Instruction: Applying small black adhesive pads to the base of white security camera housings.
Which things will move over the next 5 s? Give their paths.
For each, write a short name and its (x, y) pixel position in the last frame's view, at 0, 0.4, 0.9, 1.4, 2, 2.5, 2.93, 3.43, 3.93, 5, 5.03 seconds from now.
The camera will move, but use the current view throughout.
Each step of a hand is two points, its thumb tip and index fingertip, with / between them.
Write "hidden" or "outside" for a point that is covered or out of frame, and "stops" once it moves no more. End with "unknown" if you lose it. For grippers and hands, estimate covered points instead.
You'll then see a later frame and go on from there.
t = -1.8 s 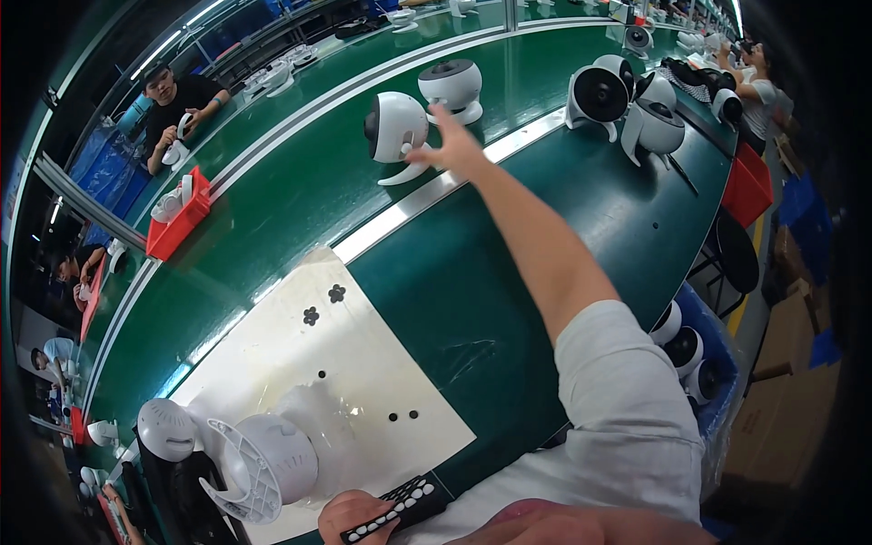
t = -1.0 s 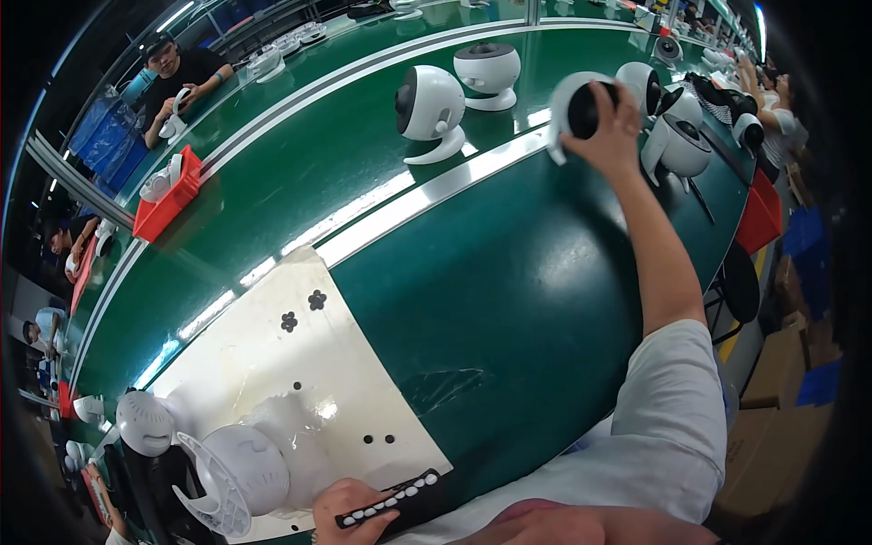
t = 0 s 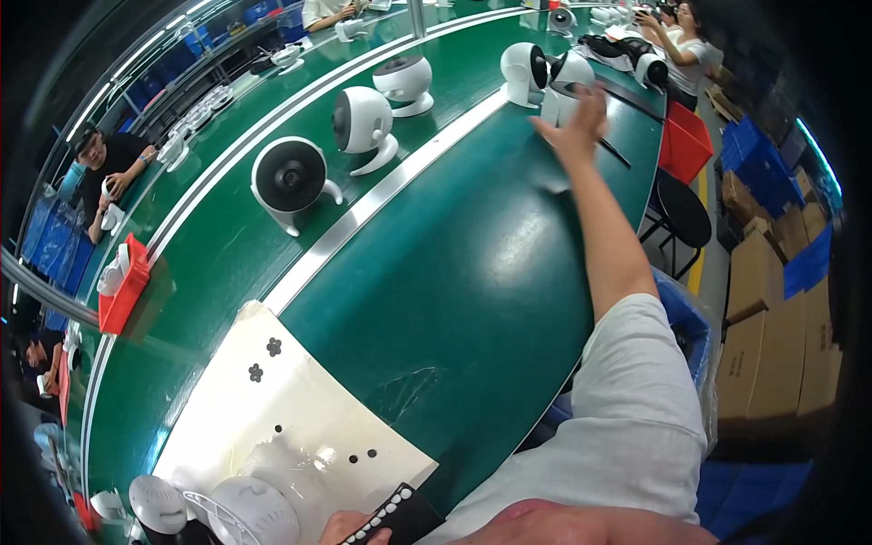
black adhesive pad sheet: (398, 518) (405, 515) (406, 533) outside outside outside outside outside outside outside outside
white security camera housing: (568, 106) (567, 105) (320, 216) (224, 293) stops
small black adhesive pad: hidden hidden hidden hidden hidden hidden hidden outside outside (174, 478) (174, 480)
small black adhesive pad: hidden hidden hidden hidden hidden hidden hidden outside outside (154, 460) (155, 462)
left hand: (379, 526)/(370, 519) (395, 523)/(382, 509) (404, 543)/(388, 539) outside outside outside outside outside outside outside outside
right hand: (528, 118)/(577, 85) (553, 106)/(603, 92) (367, 219)/(387, 126) (267, 238)/(290, 166) outside outside outside outside outside (215, 493)/(151, 459) (217, 495)/(151, 462)

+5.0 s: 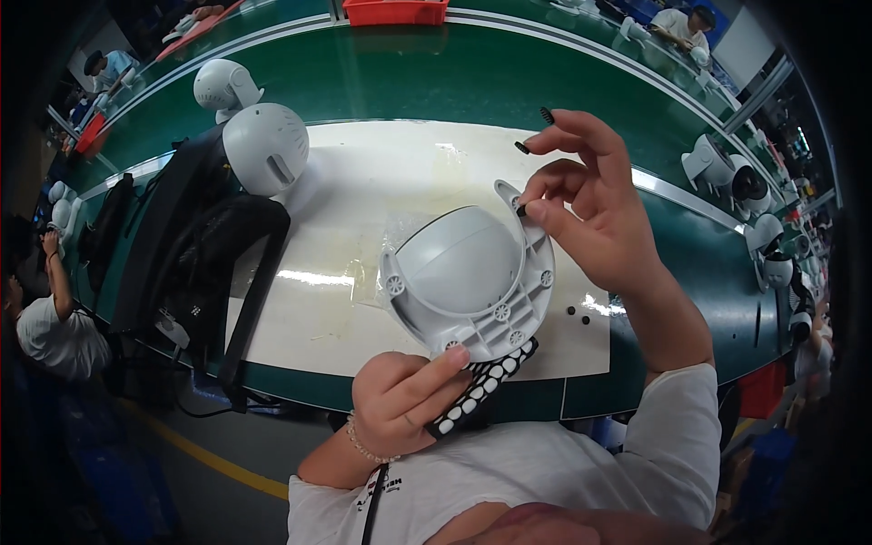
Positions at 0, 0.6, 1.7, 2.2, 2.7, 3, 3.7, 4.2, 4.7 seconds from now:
black adhesive pad sheet: (484, 390) (491, 389) (488, 379) (486, 382) (484, 380) (473, 389) (471, 387) (457, 405) (455, 400)
small black adhesive pad: (522, 210) (517, 313) (510, 297) stops
small black adhesive pad: (522, 147) (520, 274) (548, 307) (528, 325) (522, 329) stops
small black adhesive pad: (546, 116) (561, 254) (629, 287) (568, 300) (571, 293) (467, 333) stops
left hand: (455, 388)/(463, 374) (463, 386)/(470, 369) (469, 376)/(472, 358) (465, 371)/(474, 353) (457, 374)/(467, 352) (465, 369)/(472, 352) (466, 375)/(467, 357) (458, 386)/(460, 369) (467, 387)/(449, 380)
right hand: (540, 212)/(550, 111) (537, 312)/(555, 251) (557, 328)/(598, 285) (548, 329)/(553, 312) (562, 316)/(571, 299) (489, 338)/(490, 330) (493, 417)/(476, 331) (476, 411)/(478, 405) (487, 410)/(493, 420)

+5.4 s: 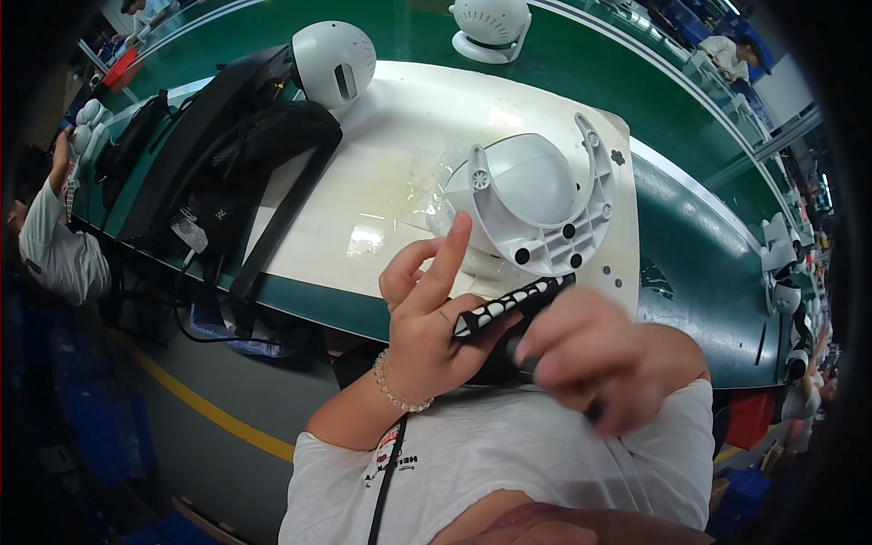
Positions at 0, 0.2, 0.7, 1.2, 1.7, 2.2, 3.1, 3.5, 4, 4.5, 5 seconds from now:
black adhesive pad sheet: (510, 315) (523, 319) (523, 317) (520, 318) (502, 320) (503, 320) (498, 324) (496, 323) (464, 322) (466, 315) (481, 311)
white security camera housing: (529, 195) (522, 204) (514, 202) (532, 200) (539, 200) (544, 195) (553, 191) (596, 153) (629, 11) (651, 40) (651, 40)
white security camera housing: (490, 25) (490, 25) (490, 25) (490, 25) (490, 25) (490, 25) (490, 25) (490, 25) (490, 25) (490, 25) (715, 99)
small black adhesive pad: (568, 230) (568, 230) (568, 230) (568, 230) (568, 230) (568, 230) (568, 230) (563, 248) hidden hidden hidden
small black adhesive pad: (522, 256) (522, 256) (522, 256) (522, 256) (522, 256) (522, 256) (522, 256) (508, 278) hidden hidden hidden
small black adhesive pad: hidden (508, 187) (494, 188) (479, 191) (479, 191) (479, 191) (479, 191) (464, 200) hidden hidden hidden
small black adhesive pad: (527, 365) (516, 129) (488, 128) (596, 167) (629, 211) (612, 218) (613, 223) (609, 224) hidden hidden hidden
small black adhesive pad: (593, 410) (554, 87) (522, 92) (673, 138) (662, 154) (645, 208) (598, 152) hidden hidden hidden hidden
left hand: (511, 316)/(494, 304) (518, 316)/(502, 301) (513, 319)/(504, 299) (513, 311)/(499, 297) (502, 302)/(487, 290) (498, 300)/(484, 285) (497, 306)/(484, 292) (492, 314)/(483, 298) (458, 326)/(434, 310) (457, 318)/(440, 299) (474, 311)/(455, 294)
right hand: (545, 397)/(563, 359) (529, 197)/(555, 95) (515, 189)/(516, 103) (600, 210)/(646, 145) (630, 219)/(650, 159) (622, 249)/(640, 207) (610, 163)/(612, 153) (605, 131)/(570, 140) (543, 63)/(547, 62) (631, 120)/(644, 111) (635, 115)/(651, 116)

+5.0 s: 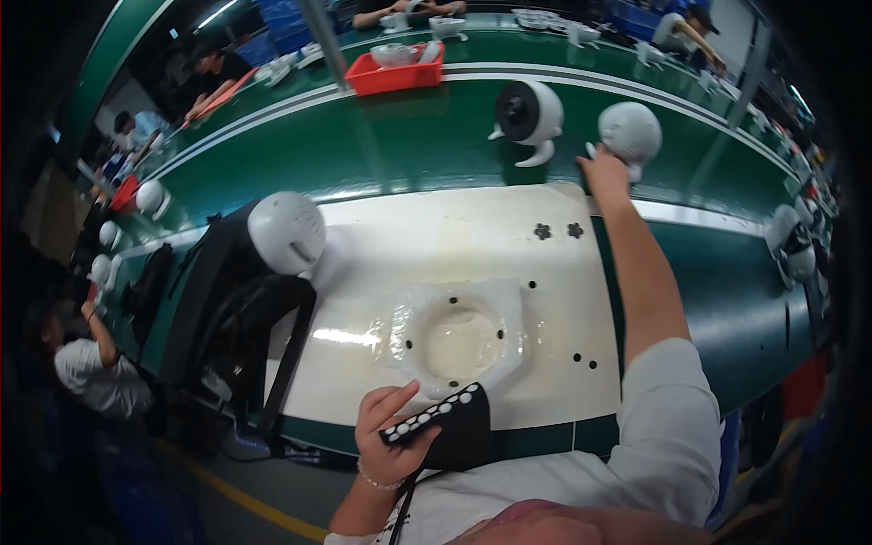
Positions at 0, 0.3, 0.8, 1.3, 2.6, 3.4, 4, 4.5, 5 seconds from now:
black adhesive pad sheet: (447, 424) (452, 419) (465, 444) (459, 437) (464, 467) (469, 456) (471, 450) (475, 446) (485, 435)
white security camera housing: (627, 139) (632, 168) (446, 357) (459, 349) stops
left hand: (441, 424)/(422, 415) (442, 418)/(429, 389) (455, 453)/(444, 443) (449, 446)/(438, 422) (459, 461)/(452, 452) (463, 454)/(448, 447) (468, 447)/(452, 444) (470, 445)/(462, 435) (472, 429)/(472, 416)
right hand: (584, 161)/(601, 153) (652, 144)/(654, 150) (499, 293)/(488, 292) (541, 370)/(540, 307) (517, 443)/(513, 438) (534, 426)/(528, 412) (518, 457)/(508, 464) (517, 446)/(514, 454) (510, 374)/(475, 362)

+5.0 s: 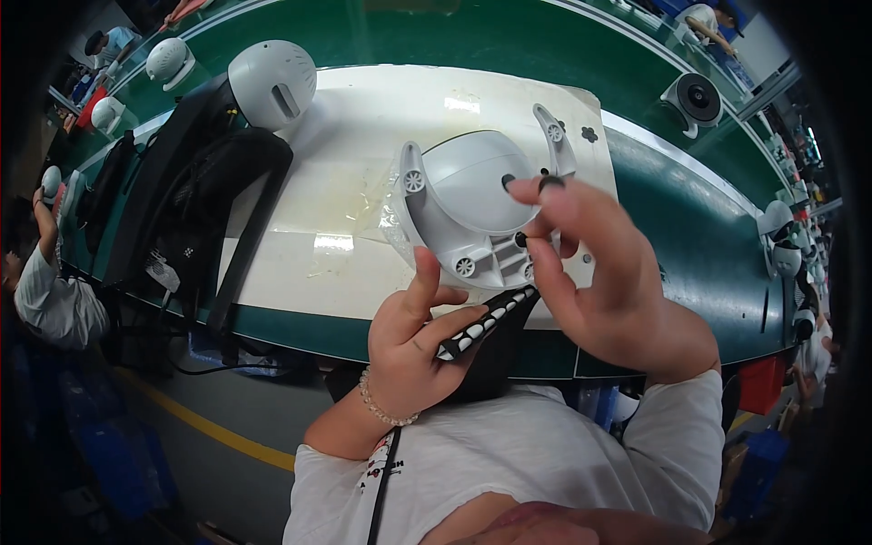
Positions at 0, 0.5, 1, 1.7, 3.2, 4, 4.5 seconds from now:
black adhesive pad sheet: (490, 338) (496, 328) (489, 327) (489, 331) (474, 327) (479, 353) (479, 349)
small black adhesive pad: (508, 181) (557, 249) (566, 262) (536, 268) stops
small black adhesive pad: (550, 184) (623, 198) (654, 219) (560, 270) (571, 216) stops
left hand: (472, 331)/(479, 311) (479, 324)/(479, 307) (476, 318)/(472, 299) (479, 315)/(476, 296) (465, 307)/(454, 293) (482, 354)/(463, 322) (461, 347)/(438, 332)
right hand: (547, 248)/(541, 197) (572, 259)/(623, 196) (564, 276)/(636, 213) (554, 292)/(552, 274) (608, 227)/(591, 169) (522, 343)/(522, 312) (544, 337)/(548, 334)

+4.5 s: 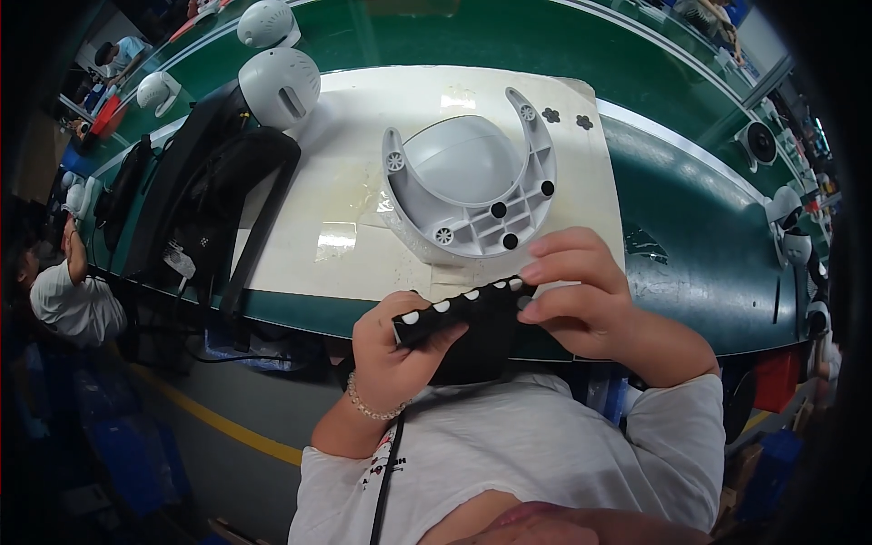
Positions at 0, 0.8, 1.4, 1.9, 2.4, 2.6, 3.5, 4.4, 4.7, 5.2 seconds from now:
black adhesive pad sheet: (469, 324) (469, 325) (467, 311) (480, 304) (478, 307) (476, 306) (465, 316) (447, 310) (433, 302) (427, 293)
white security camera housing: (467, 180) (467, 180) (441, 178) (445, 183) (375, 184) (372, 179) (445, 157) (575, 35) (646, 51) (639, 33)
small black adhesive pad: hidden (509, 333) (504, 223) (489, 176) (455, 170) (452, 168) (415, 191) hidden hidden hidden
small black adhesive pad: hidden hidden (511, 221) (468, 66) (426, 68) (430, 126) (533, 125) hidden hidden hidden
left hand: (455, 326)/(431, 311) (459, 329)/(453, 310) (458, 305)/(461, 280) (464, 302)/(459, 282) (459, 299)/(463, 277) (461, 300)/(463, 278) (456, 302)/(451, 279) (433, 316)/(420, 294) (417, 310)/(408, 279) (422, 308)/(416, 268)
right hand: (529, 309)/(531, 304) (484, 366)/(502, 338) (476, 260)/(458, 236) (456, 185)/(450, 63) (432, 169)/(418, 69) (459, 195)/(404, 134) (539, 127)/(534, 117) (622, 46)/(615, 41) (622, 87)/(623, 92) (436, 48)/(446, 27)

